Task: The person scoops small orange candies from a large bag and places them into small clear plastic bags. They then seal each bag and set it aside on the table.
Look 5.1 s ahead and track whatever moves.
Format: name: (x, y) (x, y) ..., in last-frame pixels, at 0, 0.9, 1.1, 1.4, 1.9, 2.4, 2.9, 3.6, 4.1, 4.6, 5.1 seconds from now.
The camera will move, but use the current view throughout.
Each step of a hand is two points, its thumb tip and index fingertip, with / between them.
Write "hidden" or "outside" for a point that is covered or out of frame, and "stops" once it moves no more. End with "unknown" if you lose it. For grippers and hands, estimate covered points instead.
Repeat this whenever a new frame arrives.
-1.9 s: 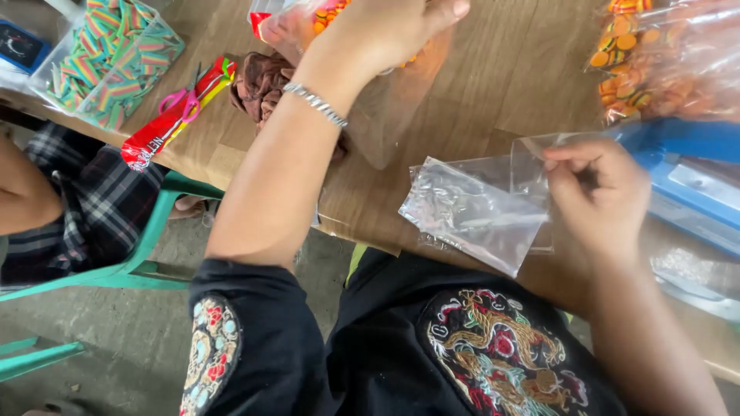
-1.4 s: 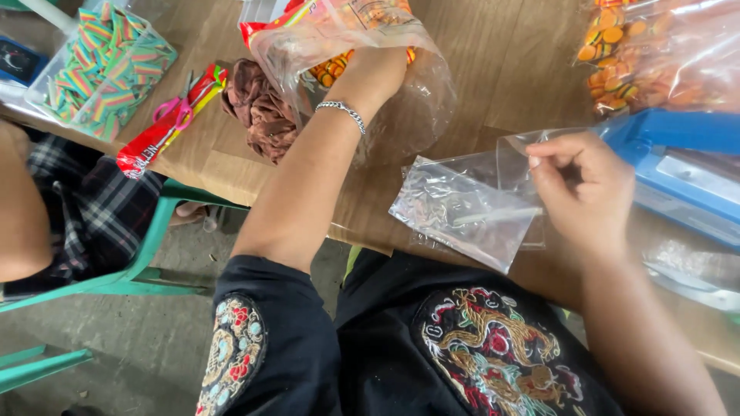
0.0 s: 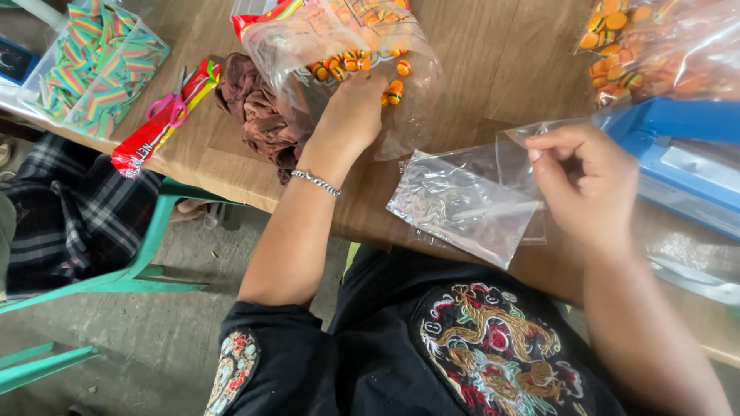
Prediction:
handful of orange candies: (393, 90) (397, 89) (399, 98) (396, 108) stops
left hand: (357, 111)/(381, 97) (371, 95)/(414, 72) (373, 108)/(410, 101) (370, 82)/(401, 47) (410, 72)/(397, 81) (382, 88)/(397, 54) (395, 61)/(404, 56) (379, 89)/(396, 91) (353, 68)/(352, 75) (364, 55)/(355, 67) (373, 52)/(354, 67)

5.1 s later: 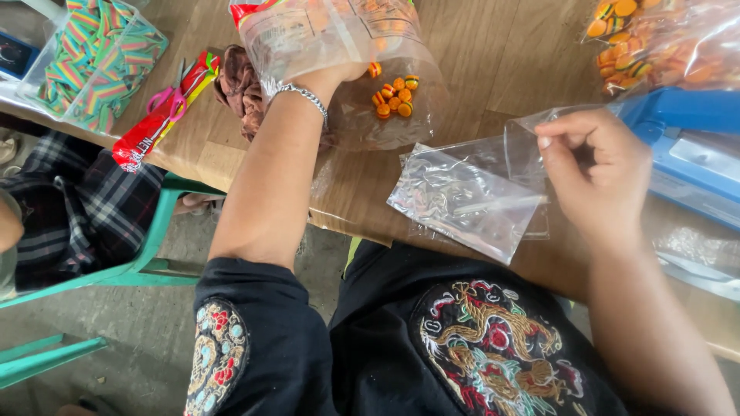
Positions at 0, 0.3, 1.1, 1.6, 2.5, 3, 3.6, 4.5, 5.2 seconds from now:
small clear plastic bag: (539, 143) (540, 145) (538, 146) (514, 125) (515, 143) (514, 140) (515, 141) (517, 149) (509, 108)
handful of orange candies: (395, 97) (395, 97) (405, 100) (407, 91) (405, 102) (390, 104) (402, 112) (523, 125) (515, 71)
left hand: (373, 41)/(354, 58) (419, 66)/(411, 59) (403, 107)/(405, 87) (414, 86)/(403, 115) (404, 121)/(419, 101) (397, 82)/(397, 83) (410, 117)/(419, 106) (502, 141)/(526, 97) (543, 94)/(533, 49)
right hand: (551, 134)/(544, 133) (552, 135)/(545, 134) (548, 133)/(545, 133) (527, 94)/(525, 91) (526, 110)/(527, 111) (525, 109)/(525, 109) (527, 109)/(528, 110) (537, 91)/(538, 82) (532, 43)/(535, 50)

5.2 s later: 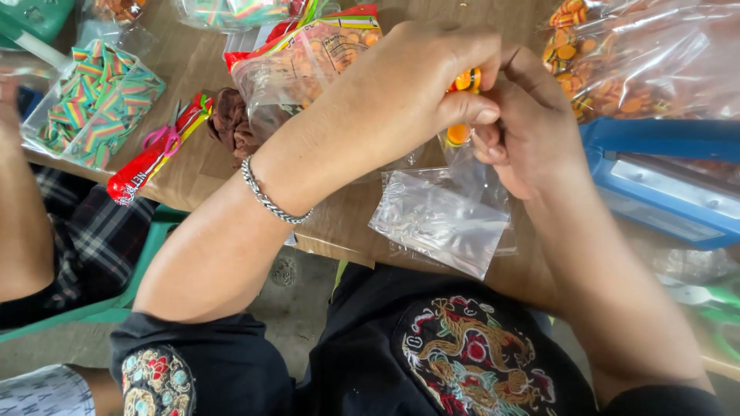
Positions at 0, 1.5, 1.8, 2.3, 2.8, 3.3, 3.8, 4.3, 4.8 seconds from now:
small clear plastic bag: (465, 134) (470, 141) (459, 127) (465, 140) (469, 147) (470, 152) (470, 150) (498, 116) (499, 126)
handful of orange candies: (461, 104) (466, 145) (453, 136) (467, 167) (466, 165) (468, 163) (467, 155) (494, 125) (498, 146)
left hand: (490, 121)/(476, 87) (470, 114)/(450, 105) (430, 82)/(422, 84) (516, 65)/(485, 81) (530, 32)/(517, 52) (519, 47)/(514, 67) (521, 42)/(521, 56) (507, 158)/(480, 128) (469, 118)/(459, 122)
right hand: (480, 82)/(483, 87) (494, 90)/(492, 87) (482, 98)/(490, 87) (480, 99)/(478, 99) (486, 96)/(484, 96) (485, 95)/(487, 99) (486, 96)/(486, 98) (530, 72)/(531, 71) (540, 70)/(549, 70)

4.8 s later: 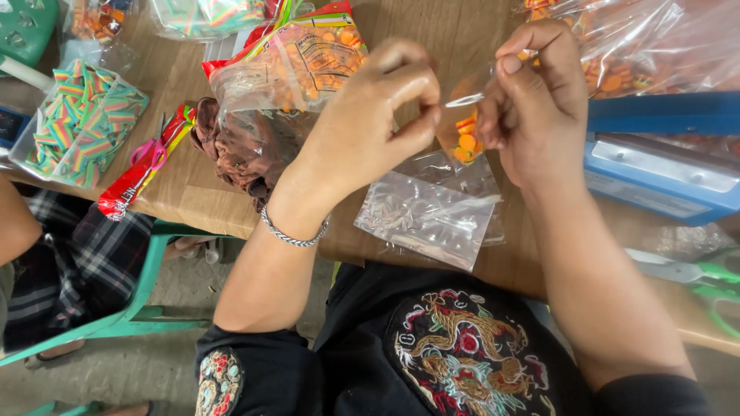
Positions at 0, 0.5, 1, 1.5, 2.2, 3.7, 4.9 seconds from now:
small clear plastic bag: (466, 119) (429, 137) (478, 99) (474, 129) (559, 12) outside hidden
small clear plastic bag: hidden hidden hidden hidden (426, 185) (426, 185) (418, 168)
handful of orange candies: (466, 139) (413, 181) (458, 155) (469, 147) (551, 77) outside hidden
left hand: (434, 113)/(423, 118) (400, 80)/(391, 92) (441, 25)/(440, 32) (469, 95)/(470, 113) (320, 200)/(337, 177) (337, 221)/(335, 206) (388, 182)/(383, 152)
right hand: (502, 59)/(511, 58) (461, 192)/(419, 50) (473, 139)/(468, 115) (486, 144)/(462, 129) outside (480, 18)/(472, 7) (451, 157)/(454, 153)

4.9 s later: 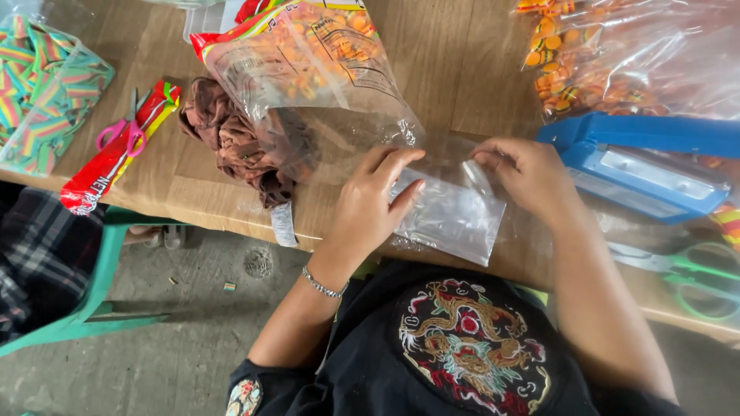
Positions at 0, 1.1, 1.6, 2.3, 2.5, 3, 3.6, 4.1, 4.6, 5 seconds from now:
small clear plastic bag: (453, 169) (473, 188) (481, 191) (512, 197) (506, 189) (512, 194) (510, 198) (513, 204) outside (570, 360)
left hand: (423, 181)/(423, 152) (433, 199)/(427, 184) (523, 246)/(506, 218) (405, 154)/(405, 137) (333, 108)/(331, 89) (331, 109)/(329, 122) (320, 133)/(348, 115) (329, 145)/(345, 130) (343, 153)/(345, 127) (350, 144)/(360, 142)
right hand: (475, 156)/(475, 152) (495, 182)/(503, 188) (528, 205)/(535, 213) (554, 171)/(561, 170) (557, 168)/(561, 167) (552, 168)/(556, 167) (548, 172)/(552, 170) (546, 184)/(554, 182) outside (674, 401)/(682, 377)

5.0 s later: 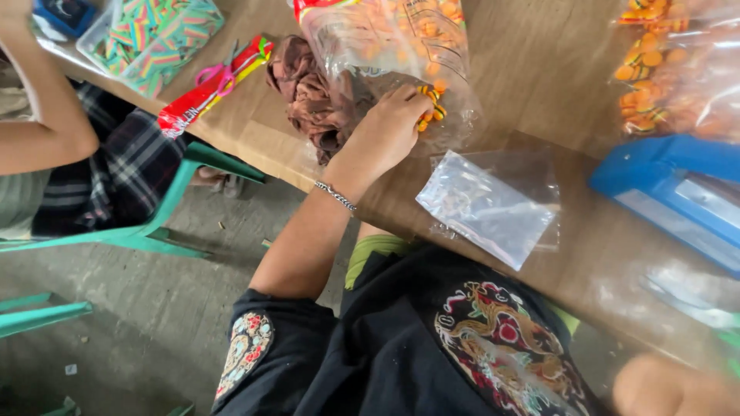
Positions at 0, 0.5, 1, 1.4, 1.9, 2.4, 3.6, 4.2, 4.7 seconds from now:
small clear plastic bag: (569, 345) (647, 311) (610, 258) (604, 251) (605, 251) (605, 251) (626, 249) (556, 178) (556, 183)
handful of orange candies: (429, 106) (423, 111) (431, 120) (437, 124) (432, 120) (432, 120) (445, 121) (435, 106) (442, 115)
left hand: (410, 124)/(420, 124) (419, 129)/(421, 113) (437, 133)/(436, 104) (425, 118)/(440, 94) (406, 106)/(439, 107) (401, 94)/(432, 75) (458, 138)/(458, 106) (442, 107)/(444, 112) (441, 101)/(444, 110)
right hand: outside (696, 340)/(688, 334) (665, 284)/(670, 275) (654, 270)/(660, 258) (655, 267)/(660, 257) (647, 264)/(658, 256) (675, 243)/(677, 232) (566, 134)/(560, 133) (565, 140)/(559, 137)

